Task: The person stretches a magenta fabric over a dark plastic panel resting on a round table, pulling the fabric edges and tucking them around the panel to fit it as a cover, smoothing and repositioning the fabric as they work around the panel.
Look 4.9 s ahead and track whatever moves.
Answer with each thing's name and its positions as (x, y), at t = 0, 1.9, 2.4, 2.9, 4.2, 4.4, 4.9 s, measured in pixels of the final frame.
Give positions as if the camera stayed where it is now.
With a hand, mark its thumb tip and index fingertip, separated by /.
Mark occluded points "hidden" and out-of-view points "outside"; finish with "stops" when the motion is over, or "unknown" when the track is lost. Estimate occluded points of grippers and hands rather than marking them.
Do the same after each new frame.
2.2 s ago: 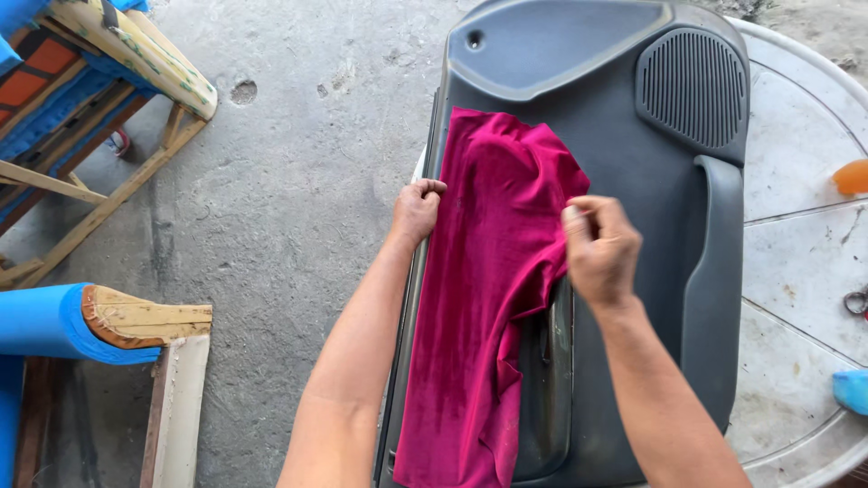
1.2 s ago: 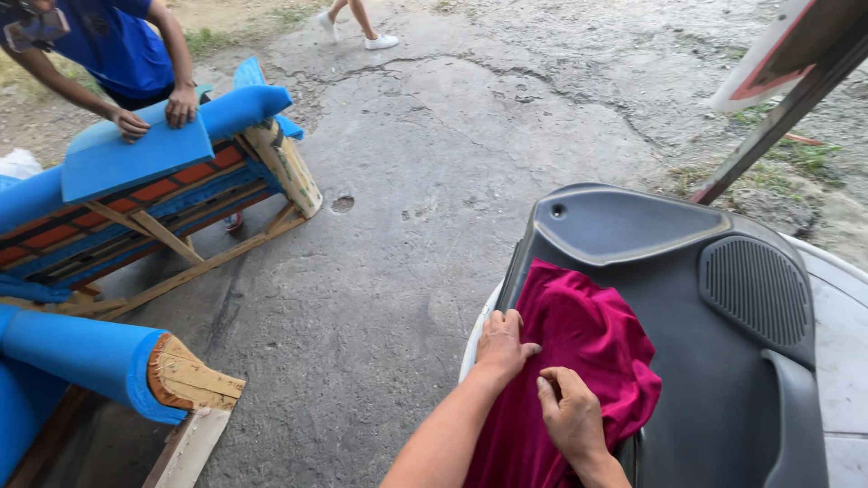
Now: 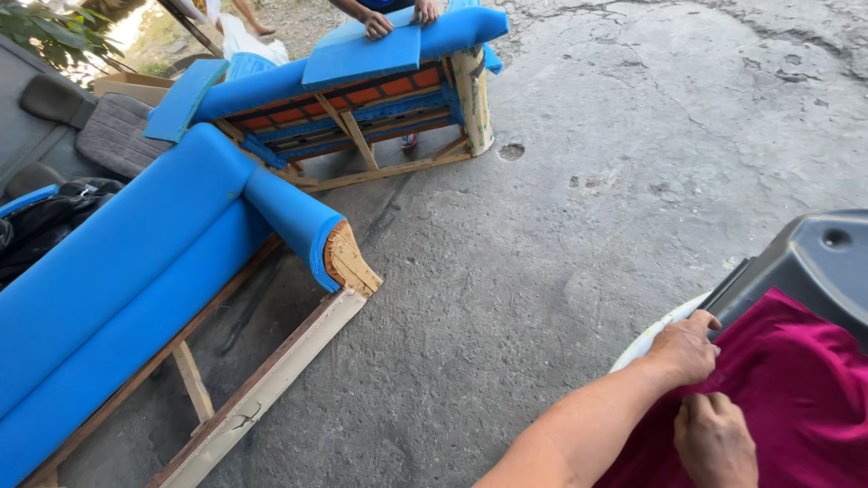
magenta fabric: (753, 427) (710, 436) (674, 462) (665, 457) stops
left hand: (720, 346)/(716, 320) (715, 370)/(673, 304) (715, 364)/(663, 300) (688, 370)/(640, 309) (689, 358)/(642, 303) (686, 368)/(641, 309) (686, 369)/(644, 309)

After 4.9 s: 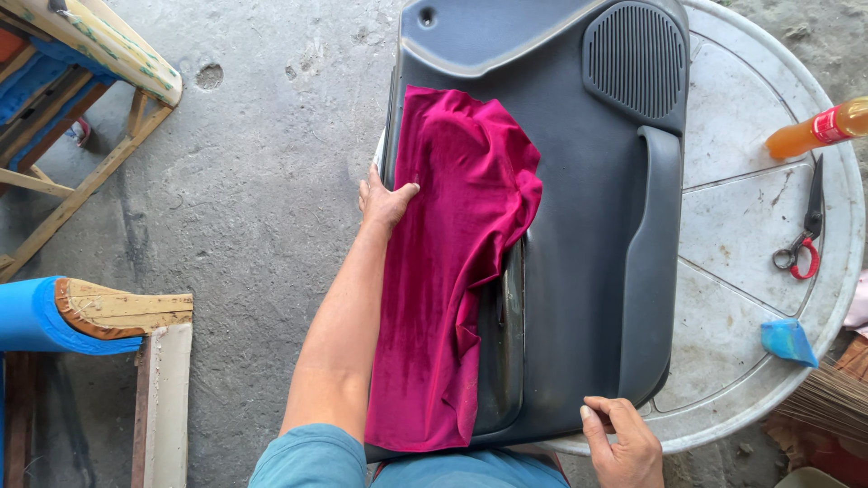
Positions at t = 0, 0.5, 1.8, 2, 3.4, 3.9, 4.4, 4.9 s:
magenta fabric: (446, 258) (444, 257) (441, 255) (440, 255) (442, 256) (451, 226) (456, 217) (457, 218)
left hand: (417, 186)/(368, 161) (397, 150)/(382, 153) (410, 177)/(401, 175) (408, 175)/(403, 178) (407, 165)/(399, 169) (412, 166)/(412, 174) stops
right hand: (586, 409)/(590, 398) (589, 412)/(592, 402) (580, 407)/(584, 398) (581, 407)/(583, 397) (586, 400)/(588, 391) (427, 242)/(424, 207) (423, 221)/(426, 178) (422, 206)/(417, 183)

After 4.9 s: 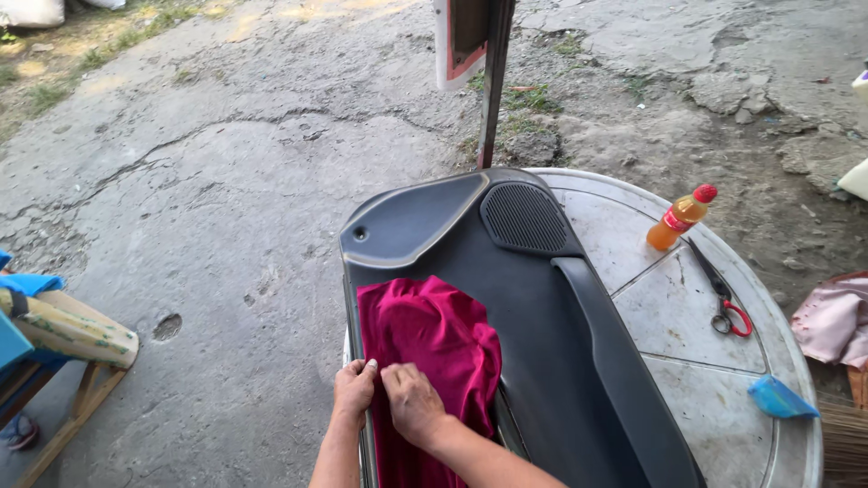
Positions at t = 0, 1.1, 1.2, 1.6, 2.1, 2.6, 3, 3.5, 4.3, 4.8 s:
magenta fabric: (434, 390) (433, 393) (434, 394) (442, 434) (441, 438) (443, 438) (441, 436) (425, 432) stops
left hand: (375, 360)/(379, 364) (375, 362)/(380, 368) (376, 361)/(380, 367) (382, 352)/(379, 358) (387, 356)/(384, 359) (387, 355)/(385, 358) (385, 353)/(384, 357) (343, 422)/(340, 422) outside outside
right hand: (396, 391)/(385, 371) (388, 381)/(384, 376) (388, 381)/(384, 375) (397, 378)/(393, 375) (406, 356)/(406, 351) (406, 373)/(396, 366) (405, 387)/(388, 377) outside outside outside

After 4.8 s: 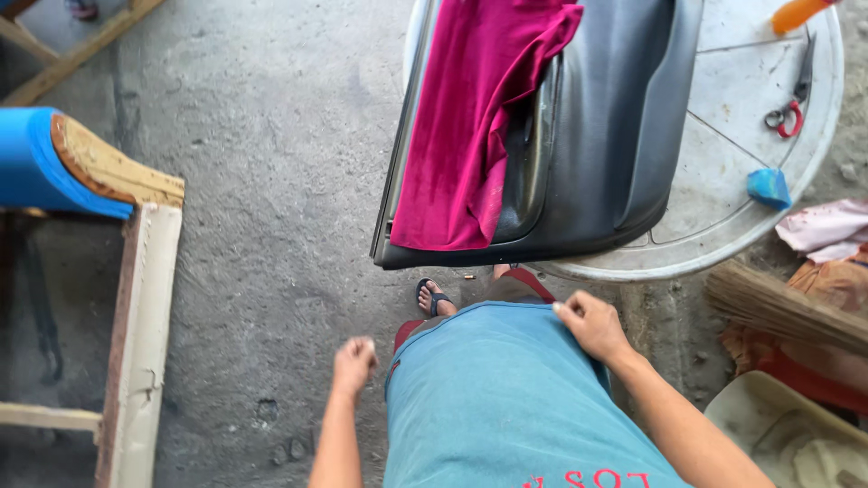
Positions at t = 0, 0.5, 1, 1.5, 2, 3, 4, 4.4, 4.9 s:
left hand: (375, 335)/(376, 342) (367, 356)/(369, 359) (401, 325)/(402, 324) (423, 375)/(429, 339) (436, 398)/(435, 358) (488, 158)/(473, 157) (546, 185)/(544, 178) (519, 181)/(522, 169) (488, 166)/(491, 163)
right hand: (560, 309)/(571, 316) (586, 360)/(583, 366) (599, 360)/(594, 353) (579, 372)/(578, 371) (622, 426)/(626, 427) (559, 190)/(568, 189) (534, 121)/(537, 115) (542, 119)/(546, 109) (527, 107)/(530, 96)

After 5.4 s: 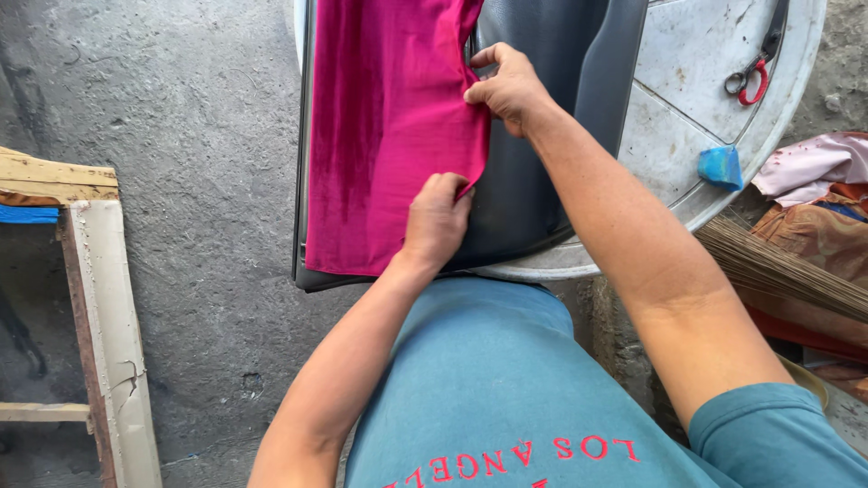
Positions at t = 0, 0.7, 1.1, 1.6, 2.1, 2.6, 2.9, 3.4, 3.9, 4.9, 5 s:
magenta fabric: (396, 81) (391, 72) (394, 77) (395, 80) (397, 76) (405, 70) (404, 65) (406, 66) (410, 61) (401, 73) (397, 73)
left hand: (469, 192)/(464, 183) (413, 155)/(414, 140) (398, 150)/(394, 112) (421, 151)/(408, 117) (416, 143)/(410, 107) (396, 130)/(395, 96) (405, 125)/(400, 91) (424, 126)/(405, 92) (435, 118)/(426, 84) (439, 162)/(442, 119) (438, 188)/(441, 147)
right hand: (465, 96)/(471, 62) (452, 116)/(459, 105) (435, 131)/(445, 114) (468, 122)/(477, 125) (475, 120)/(487, 114) (455, 92)/(467, 85) (429, 80)/(459, 65) (454, 93)/(473, 89) (456, 86)/(475, 90) (453, 86)/(473, 80) (446, 99)/(470, 84)

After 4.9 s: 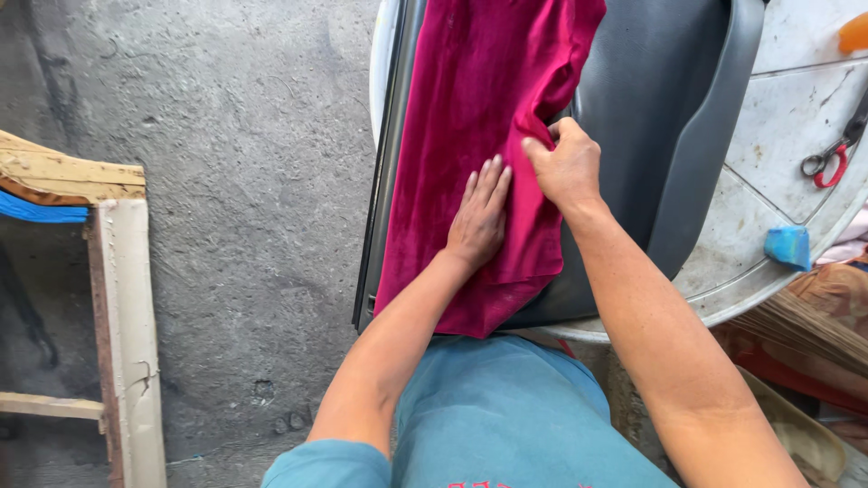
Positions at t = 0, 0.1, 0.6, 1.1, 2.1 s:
left hand: (498, 210)/(508, 168) (495, 235)/(504, 196) (520, 296)/(495, 256) (494, 305)/(489, 301) (441, 228)/(447, 198)
right hand: (526, 140)/(546, 135) (519, 153)/(543, 139) (519, 188)/(535, 200) (496, 207)/(499, 196) (511, 245)/(502, 227)

